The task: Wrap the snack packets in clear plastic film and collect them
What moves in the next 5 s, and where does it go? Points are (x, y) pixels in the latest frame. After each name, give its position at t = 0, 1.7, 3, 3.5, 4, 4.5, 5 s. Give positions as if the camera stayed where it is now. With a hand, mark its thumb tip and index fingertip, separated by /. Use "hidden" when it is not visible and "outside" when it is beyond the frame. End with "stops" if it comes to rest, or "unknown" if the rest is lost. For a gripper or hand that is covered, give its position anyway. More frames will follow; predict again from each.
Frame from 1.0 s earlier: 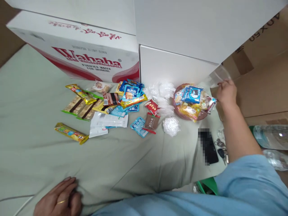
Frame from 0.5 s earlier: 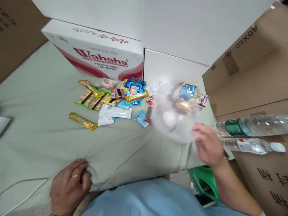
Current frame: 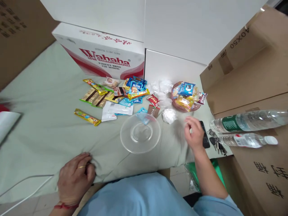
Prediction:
clear plastic bowl: (140, 133) (140, 133) (142, 139) (155, 148) (185, 105) (181, 98) (181, 98)
pink bowl of wrapped snacks: (187, 97) (201, 77) stops
large crumpled ball of plastic film: (169, 116) (169, 116) (176, 113) (151, 91) stops
piece of clear plastic film: (165, 103) (165, 103) (165, 103) (165, 103) (165, 103) (166, 102) (152, 139)
left hand: (91, 161)/(92, 158) (90, 166)/(92, 162) (130, 156)/(135, 156) (139, 166)/(146, 163) (129, 156)/(134, 153) (127, 154)/(131, 153) (143, 150)/(142, 140)
right hand: (185, 126)/(182, 121) (197, 81)/(200, 72) (177, 116)/(179, 111) (166, 144)/(166, 134) (195, 118)/(197, 119) (166, 102)/(169, 104) (148, 143)/(151, 142)

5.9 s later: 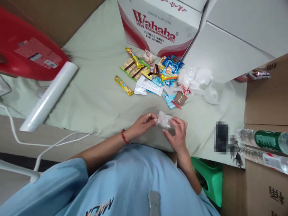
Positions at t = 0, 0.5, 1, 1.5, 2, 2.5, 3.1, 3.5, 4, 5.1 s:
piece of clear plastic film: (164, 120) (164, 123) (163, 129) (160, 118) (170, 123) (165, 130) (167, 126) (142, 127) (137, 126) (156, 122)
left hand: (159, 119)/(155, 123) (150, 115)/(148, 124) (164, 127)/(162, 119) (153, 113)/(150, 114) (164, 125)/(158, 121) (164, 124)/(161, 125) (159, 127)/(158, 128) (131, 129)/(132, 130) (128, 124)/(126, 130) (146, 114)/(145, 118)
right hand: (165, 130)/(168, 123) (173, 124)/(173, 126) (181, 133)/(181, 134) (174, 129)/(174, 130) (171, 137)/(172, 140) (159, 149)/(157, 152) (180, 117)/(179, 118) (165, 115)/(162, 113) (166, 116)/(163, 114) (170, 120)/(171, 114)

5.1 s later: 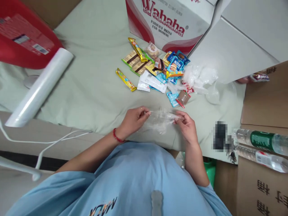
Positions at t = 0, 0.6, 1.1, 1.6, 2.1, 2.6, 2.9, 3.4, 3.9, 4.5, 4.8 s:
piece of clear plastic film: (161, 120) (152, 119) (156, 120) (160, 123) (165, 116) (163, 116) (173, 115) (163, 122) (173, 118) (157, 120) (155, 120)
left hand: (151, 112)/(149, 116) (134, 111)/(135, 113) (147, 111)/(147, 110) (136, 100)/(131, 95) (149, 120)/(152, 117) (143, 119)/(148, 117) (151, 120)/(148, 118) (143, 115)/(138, 112) (165, 125)/(165, 124) (147, 124)/(149, 111) (145, 125)/(148, 113)
right hand: (175, 119)/(176, 113) (161, 118)/(176, 103) (170, 122)/(171, 114) (181, 126)/(182, 120) (183, 116)/(180, 119) (173, 121)/(171, 117) (154, 127)/(155, 111) (152, 131)/(152, 118) unknown

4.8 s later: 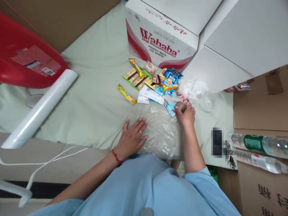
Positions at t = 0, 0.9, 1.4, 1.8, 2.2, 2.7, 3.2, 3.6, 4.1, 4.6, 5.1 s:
piece of clear plastic film: (158, 129) (158, 129) (158, 129) (158, 129) (158, 129) (158, 129) (158, 129) (158, 129) (158, 129) (151, 135) (156, 127)
brown snack packet with red ends: (180, 108) (154, 130) (159, 129) (154, 130) (154, 130) (154, 130) (154, 130) (154, 130) hidden hidden hidden
small red snack packet: (184, 99) (184, 99) (184, 99) (183, 99) (190, 125) (158, 130) (160, 129) (152, 133) stops
left hand: (146, 136)/(148, 124) (146, 137)/(149, 124) (141, 139)/(144, 123) (140, 139)/(145, 125) (139, 139)/(143, 123) (139, 139)/(143, 123) (140, 140)/(143, 124) (140, 138)/(142, 122) (127, 134)/(133, 126) (129, 143)/(137, 137) (137, 122)/(132, 127)
right hand: (178, 107)/(188, 103) (156, 140)/(153, 134) (169, 128)/(167, 122) (185, 102)/(187, 98) (193, 126)/(191, 126) (161, 133)/(161, 121) (164, 136)/(161, 123) (157, 141)/(151, 127) (159, 149)/(159, 141) (163, 157)/(159, 155) (174, 132)/(174, 132)

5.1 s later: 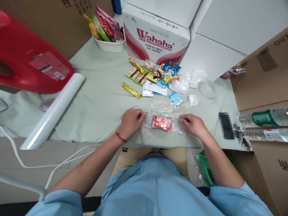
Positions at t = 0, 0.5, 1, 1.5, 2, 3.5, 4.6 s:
piece of clear plastic film: (163, 120) (163, 119) (156, 118) (169, 122) (167, 124) hidden (206, 89)
piece of clear plastic film: (194, 100) (194, 100) (194, 100) (194, 100) (194, 100) (194, 100) (183, 107)
small red snack packet: (162, 123) (162, 123) (157, 122) (161, 119) (162, 121) hidden (207, 88)
left hand: (145, 113)/(141, 119) (147, 116)/(144, 103) (149, 113)/(149, 109) (155, 120)/(158, 121) (163, 129)/(166, 121) (135, 127)/(138, 123) (140, 129)/(144, 125)
right hand: (182, 119)/(182, 120) (158, 105)/(159, 102) (156, 115)/(156, 117) (160, 130)/(154, 124) (178, 124)/(179, 122) unknown

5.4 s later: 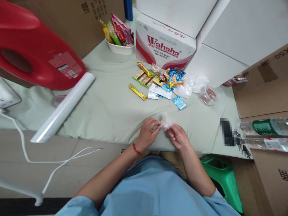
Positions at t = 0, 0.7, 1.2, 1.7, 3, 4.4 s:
piece of clear plastic film: (167, 122) (168, 119) (169, 123) (165, 119) (171, 118) (160, 124)
left hand: (161, 126)/(162, 126) (151, 120)/(148, 120) (170, 124)/(164, 127) (164, 132)/(160, 135) (159, 137)/(159, 139) (136, 126)/(134, 128)
right hand: (171, 123)/(168, 125) (178, 126)/(179, 127) (176, 130)/(174, 128) unknown

